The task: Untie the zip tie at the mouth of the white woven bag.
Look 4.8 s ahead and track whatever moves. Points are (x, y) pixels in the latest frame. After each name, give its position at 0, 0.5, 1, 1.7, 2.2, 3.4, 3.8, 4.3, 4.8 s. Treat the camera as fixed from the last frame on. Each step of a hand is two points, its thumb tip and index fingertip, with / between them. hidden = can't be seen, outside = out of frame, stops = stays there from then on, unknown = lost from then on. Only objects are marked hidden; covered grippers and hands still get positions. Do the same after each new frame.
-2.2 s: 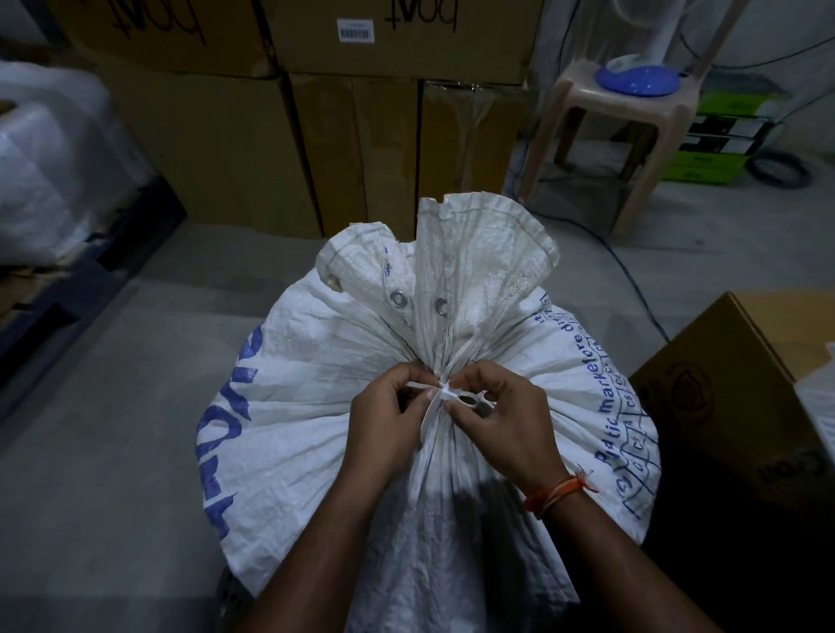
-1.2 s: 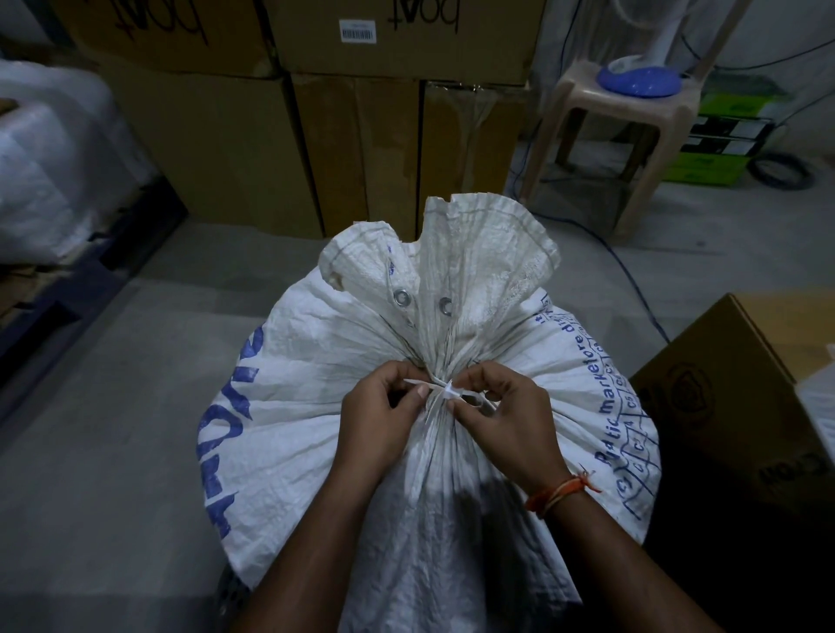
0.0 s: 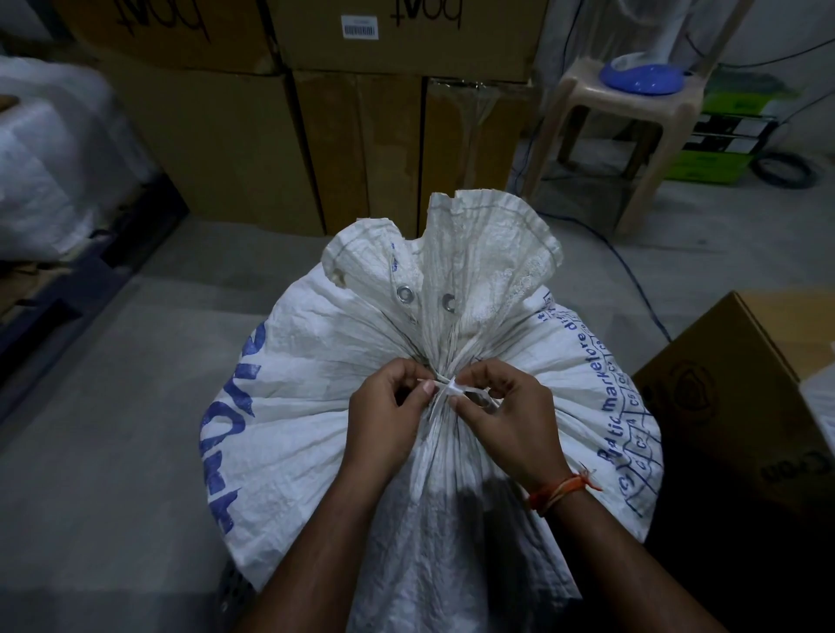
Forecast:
left hand: (428, 384)/(432, 384) (426, 384)/(426, 380) (432, 386)/(434, 386) (434, 386)/(438, 385) (436, 382)/(441, 381) (446, 396)/(443, 397) (438, 395)/(441, 391) stops
right hand: (452, 394)/(460, 389) (453, 396)/(460, 387) (454, 396)/(460, 389) (453, 395)/(461, 390) (452, 395)/(459, 389) (471, 397)/(472, 400) (469, 397)/(476, 402) (459, 395)/(465, 404) (465, 398)/(475, 407)

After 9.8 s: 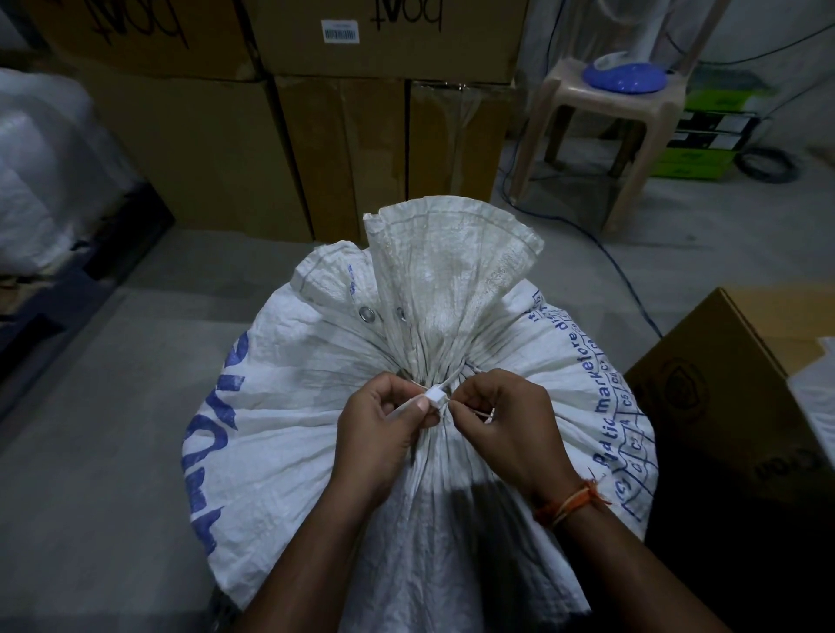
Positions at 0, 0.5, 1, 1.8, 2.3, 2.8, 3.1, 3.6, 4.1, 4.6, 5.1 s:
white zip tie: (436, 394) (434, 393) (434, 393) (433, 394) (433, 394) (433, 397) (434, 397) (435, 398) (433, 400) (442, 402) (485, 377)
left hand: (424, 401)/(422, 402) (421, 402)/(421, 401) (423, 402)/(421, 402) (422, 401)/(422, 402) (420, 402)/(420, 401) (422, 402)/(422, 402) (422, 402)/(422, 403) (424, 403)/(422, 404) (424, 405)/(422, 407) (420, 386)/(424, 383) (386, 412)/(398, 402)
right hand: (453, 405)/(457, 410) (463, 410)/(470, 414) (457, 408)/(464, 412) (455, 407)/(460, 412) (463, 410)/(470, 414) (450, 406)/(454, 410) (464, 406)/(471, 412) (452, 408)/(456, 411) (449, 405)/(453, 404) (455, 394)/(440, 390) (502, 402)/(503, 410)

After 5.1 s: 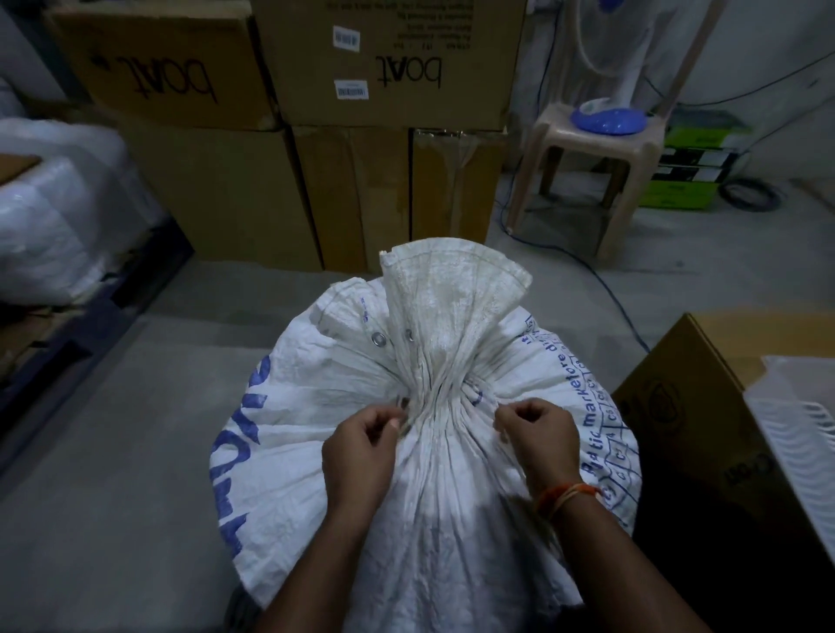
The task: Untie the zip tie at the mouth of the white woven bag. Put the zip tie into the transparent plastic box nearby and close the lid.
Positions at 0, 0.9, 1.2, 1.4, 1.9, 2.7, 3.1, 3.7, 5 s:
white zip tie: (480, 393) outside outside outside outside outside outside outside outside
transparent plastic box with hinged lid: (799, 437) (799, 437) (799, 437) (799, 437) (799, 437) (806, 498) (819, 500) (823, 490) (758, 497)
left hand: (395, 424)/(406, 414) (764, 549)/outside outside outside outside outside outside outside outside
right hand: (495, 414)/(497, 422) outside outside outside outside outside outside outside outside

